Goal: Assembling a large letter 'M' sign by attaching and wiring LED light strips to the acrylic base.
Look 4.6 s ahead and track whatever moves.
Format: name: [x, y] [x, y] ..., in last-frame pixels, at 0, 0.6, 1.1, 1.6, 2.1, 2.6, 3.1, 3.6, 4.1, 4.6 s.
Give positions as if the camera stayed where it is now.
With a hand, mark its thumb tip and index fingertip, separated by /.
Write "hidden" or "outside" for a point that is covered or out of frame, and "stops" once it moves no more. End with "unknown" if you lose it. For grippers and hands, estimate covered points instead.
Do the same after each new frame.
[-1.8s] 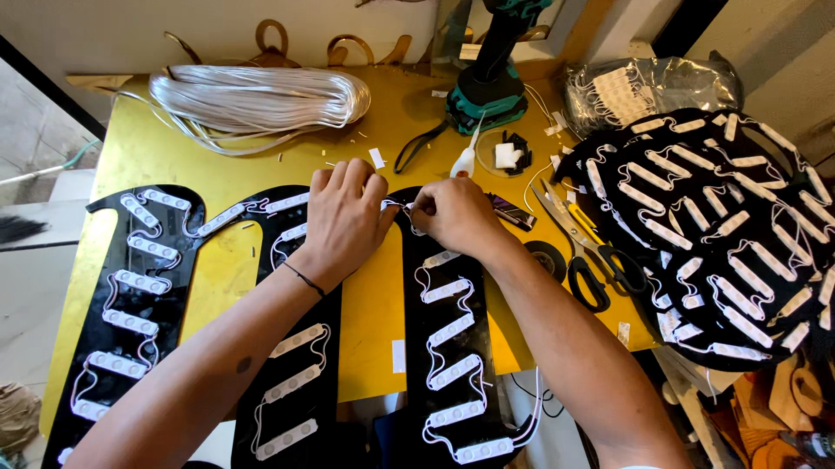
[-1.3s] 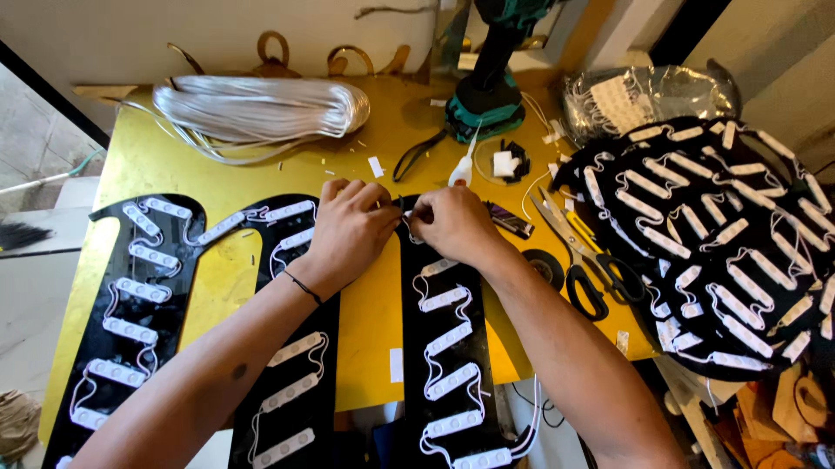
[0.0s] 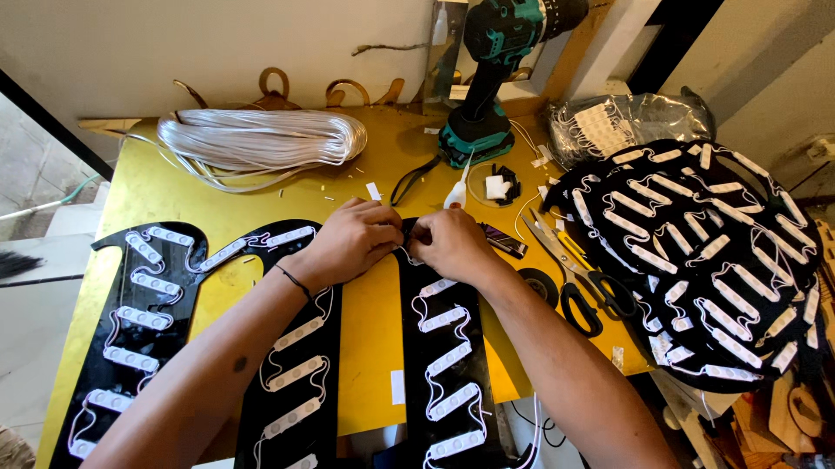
left hand: [399, 243]/[396, 246] [390, 254]/[394, 248] [388, 246]/[393, 238] [401, 260]/[384, 255] [399, 255]/[390, 250] [399, 252]/[384, 252] [399, 253]/[387, 254] [392, 250]/[385, 236] stops

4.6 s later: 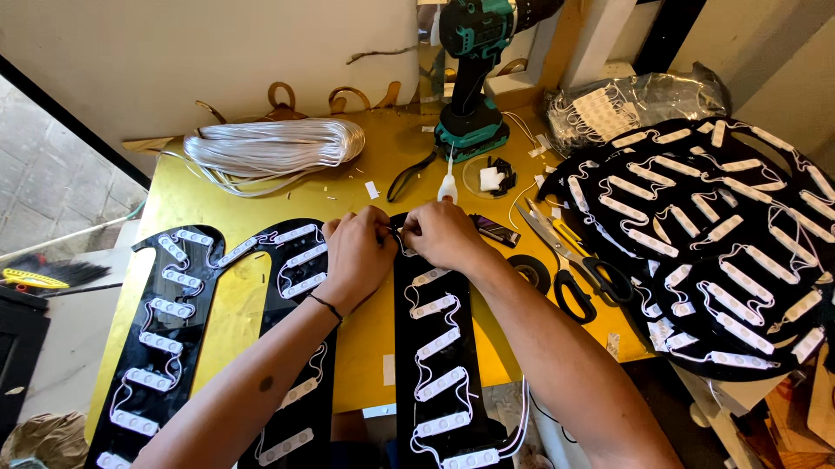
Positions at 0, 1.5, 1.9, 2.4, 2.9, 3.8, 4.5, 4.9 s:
right hand: [404, 234]/[406, 240] [398, 226]/[397, 231] [399, 226]/[395, 228] [399, 228]/[394, 228] [399, 230]/[394, 229] [399, 241]/[389, 244] [407, 234]/[401, 226] [409, 233]/[402, 226]

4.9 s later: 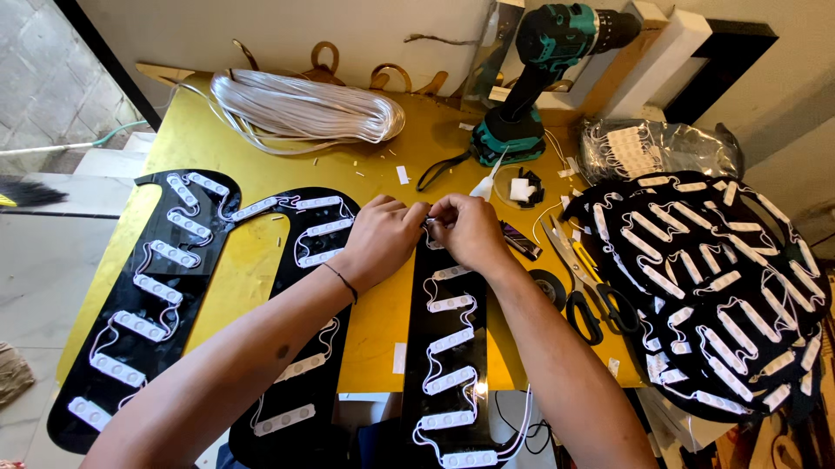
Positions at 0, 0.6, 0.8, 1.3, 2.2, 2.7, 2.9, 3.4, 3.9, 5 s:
left hand: [420, 224]/[420, 219] [415, 229]/[414, 229] [415, 233]/[416, 222] [419, 228]/[412, 232] [421, 225]/[416, 228] [416, 240]/[404, 236] [419, 235]/[404, 234] [421, 226]/[411, 228] [411, 220]/[409, 218] [412, 216]/[404, 227]

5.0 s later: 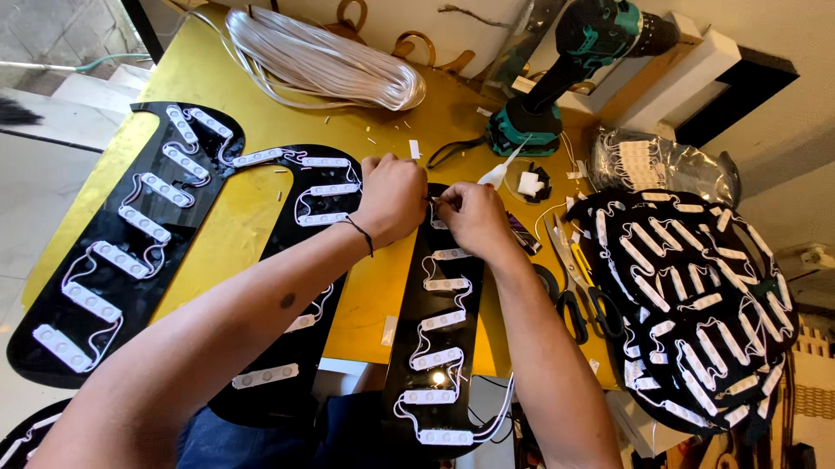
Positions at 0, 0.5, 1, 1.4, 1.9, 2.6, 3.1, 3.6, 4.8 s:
left hand: [421, 192]/[411, 201] [419, 191]/[416, 197] [420, 199]/[424, 183] [425, 201]/[415, 195] [420, 194]/[419, 192] [414, 200]/[409, 196] [420, 205]/[422, 204] [431, 207]/[430, 203] [426, 207]/[424, 205]

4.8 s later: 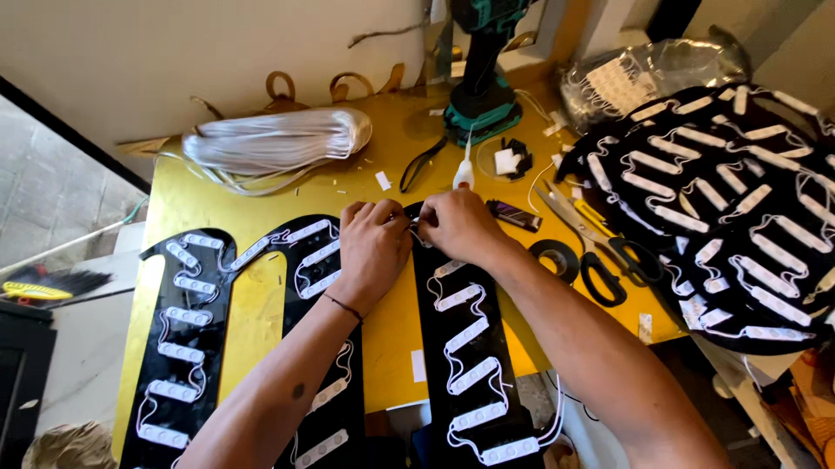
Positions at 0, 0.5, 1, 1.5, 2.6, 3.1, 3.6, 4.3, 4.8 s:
thin LED connecting wires: [414, 224] [416, 225] [419, 221] [418, 226] [395, 220] [408, 220] [420, 211] [407, 224] [407, 223]
left hand: [409, 232]/[406, 231] [406, 235]/[409, 232] [409, 231]/[408, 238] [403, 236]/[407, 237] [384, 219]/[395, 211] [395, 225]/[401, 227] [409, 222]/[399, 228] [405, 232]/[405, 224] [400, 252]/[402, 231]
right hand: [418, 222]/[425, 226] [419, 223]/[425, 228] [419, 224]/[425, 227] [422, 217]/[419, 218] [405, 227]/[410, 226] [424, 204]/[423, 204] [424, 205]/[423, 201] [446, 177]/[443, 180] [428, 223]/[426, 224]

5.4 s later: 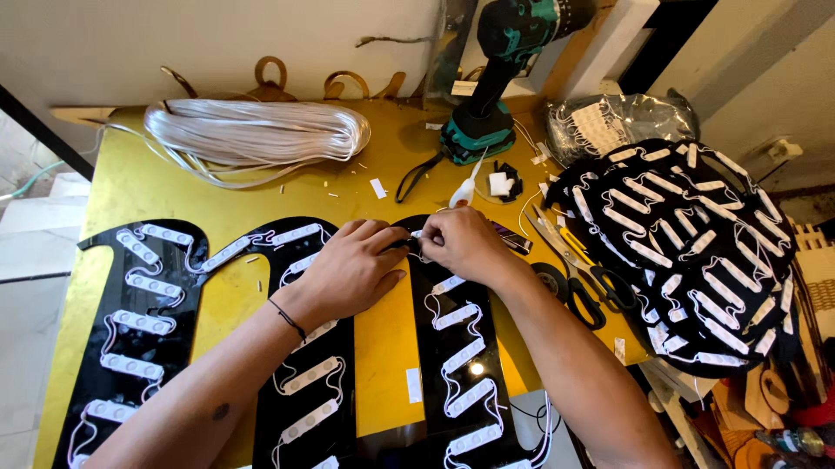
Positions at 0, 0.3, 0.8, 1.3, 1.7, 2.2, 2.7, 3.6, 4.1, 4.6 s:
white glue bottle with long nozzle: [462, 194] [462, 194] [462, 194] [463, 193] [493, 209] [503, 223] [494, 225] [510, 208] [483, 197] [480, 201]
left hand: [403, 273]/[407, 253] [412, 283]/[412, 259] [414, 289]/[417, 258] [414, 290]/[417, 257] [413, 289]/[417, 257] [414, 289]/[417, 257] [416, 292]/[417, 257] stops
right hand: [424, 244]/[428, 247] [423, 242]/[428, 245] [472, 196]/[469, 199] [460, 200]/[472, 185] [489, 214]/[480, 205] [491, 232]/[494, 233] [478, 236]/[486, 235] [493, 214]/[494, 218] [477, 209]/[475, 193] [475, 209]/[473, 195]

